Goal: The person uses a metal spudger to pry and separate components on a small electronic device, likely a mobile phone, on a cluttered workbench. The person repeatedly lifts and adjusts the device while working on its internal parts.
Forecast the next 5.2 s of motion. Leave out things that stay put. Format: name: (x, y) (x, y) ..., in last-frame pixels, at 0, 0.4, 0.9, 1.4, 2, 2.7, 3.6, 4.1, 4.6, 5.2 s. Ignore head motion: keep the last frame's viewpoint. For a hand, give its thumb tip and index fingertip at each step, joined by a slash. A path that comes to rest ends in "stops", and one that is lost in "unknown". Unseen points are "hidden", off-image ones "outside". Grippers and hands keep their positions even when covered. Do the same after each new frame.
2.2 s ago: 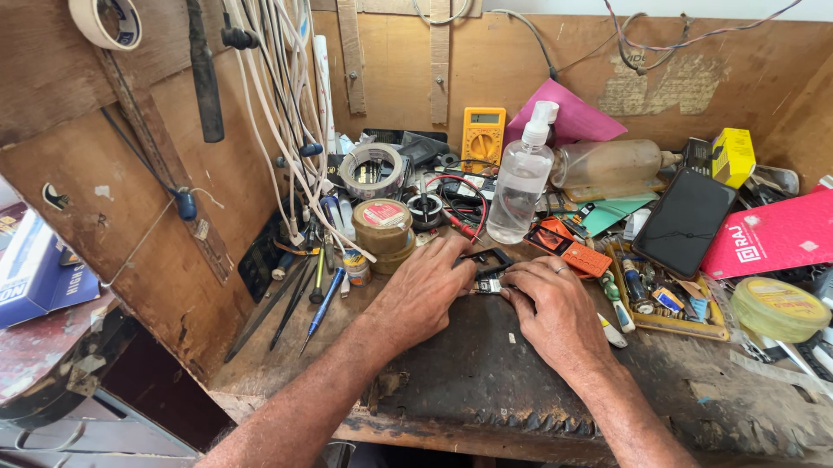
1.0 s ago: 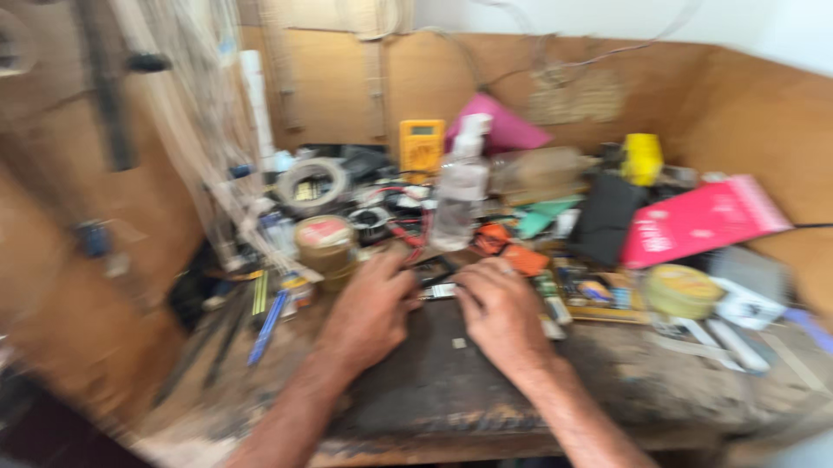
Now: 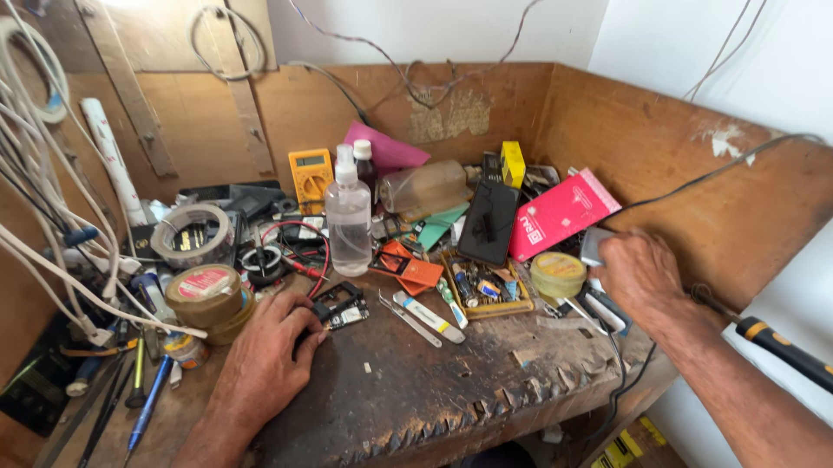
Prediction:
right hand: (593, 277)/(611, 262) (618, 263)/(604, 263) (623, 293)/(597, 282) (617, 290)/(610, 288) (611, 290)/(609, 290) (613, 292)/(609, 287) (615, 288)/(615, 287) (615, 286)/(611, 282) (623, 266)/(633, 266) (611, 279)/(612, 282)

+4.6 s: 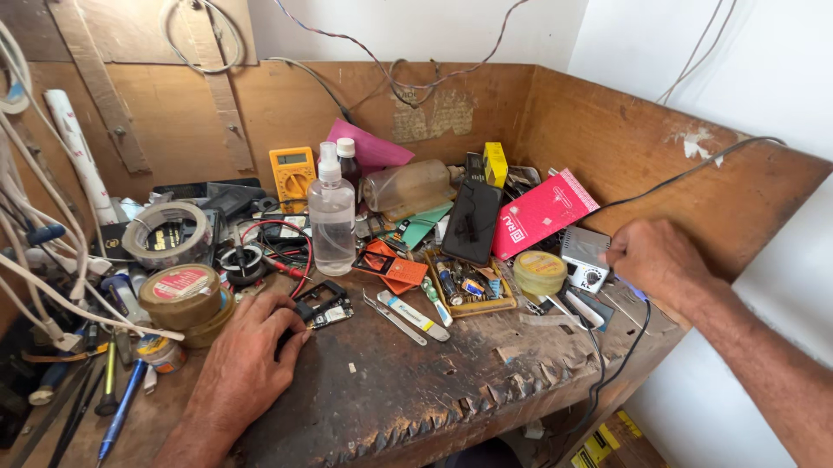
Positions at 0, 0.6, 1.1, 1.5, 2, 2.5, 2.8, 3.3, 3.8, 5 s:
black phone housing frame: (319, 300) (318, 301) (318, 301) (310, 302) (300, 294) (308, 297) (311, 302) (313, 295) (307, 289) (304, 290)
phone circuit board: (329, 316) (329, 316) (329, 316) (329, 316) (329, 316) (329, 316) (329, 316) (315, 321) (314, 317) (298, 333)
curved metal tweezers: (396, 319) (396, 319) (396, 319) (396, 319) (378, 291) (389, 305) (386, 308) hidden hidden hidden
left hand: (304, 339)/(295, 331) (304, 340)/(295, 331) (306, 336)/(297, 330) (300, 332)/(289, 313) (287, 325)/(276, 289) (290, 326)/(282, 278) (285, 322)/(280, 303) (278, 322)/(279, 302) (276, 306)/(277, 295) (261, 321)/(274, 288)
right hand: (604, 261)/(613, 261) (593, 274)/(594, 277) (575, 279)/(603, 274) (446, 280)/(459, 278) (378, 300)/(379, 286) (379, 306)/(384, 291) (375, 309)/(380, 298) (326, 331)/(327, 304) (332, 327)/(331, 306) (307, 320)/(319, 310)

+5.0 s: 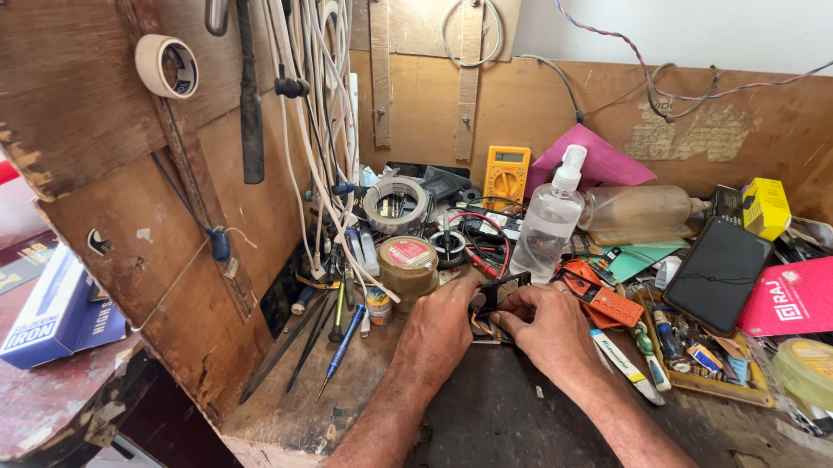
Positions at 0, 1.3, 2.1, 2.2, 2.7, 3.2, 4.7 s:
right hand: (496, 320)/(508, 313) (507, 310)/(516, 306) (499, 312)/(508, 310) (499, 311)/(509, 309) (502, 307)/(510, 300) (496, 307)/(500, 296) (495, 308)/(505, 300)

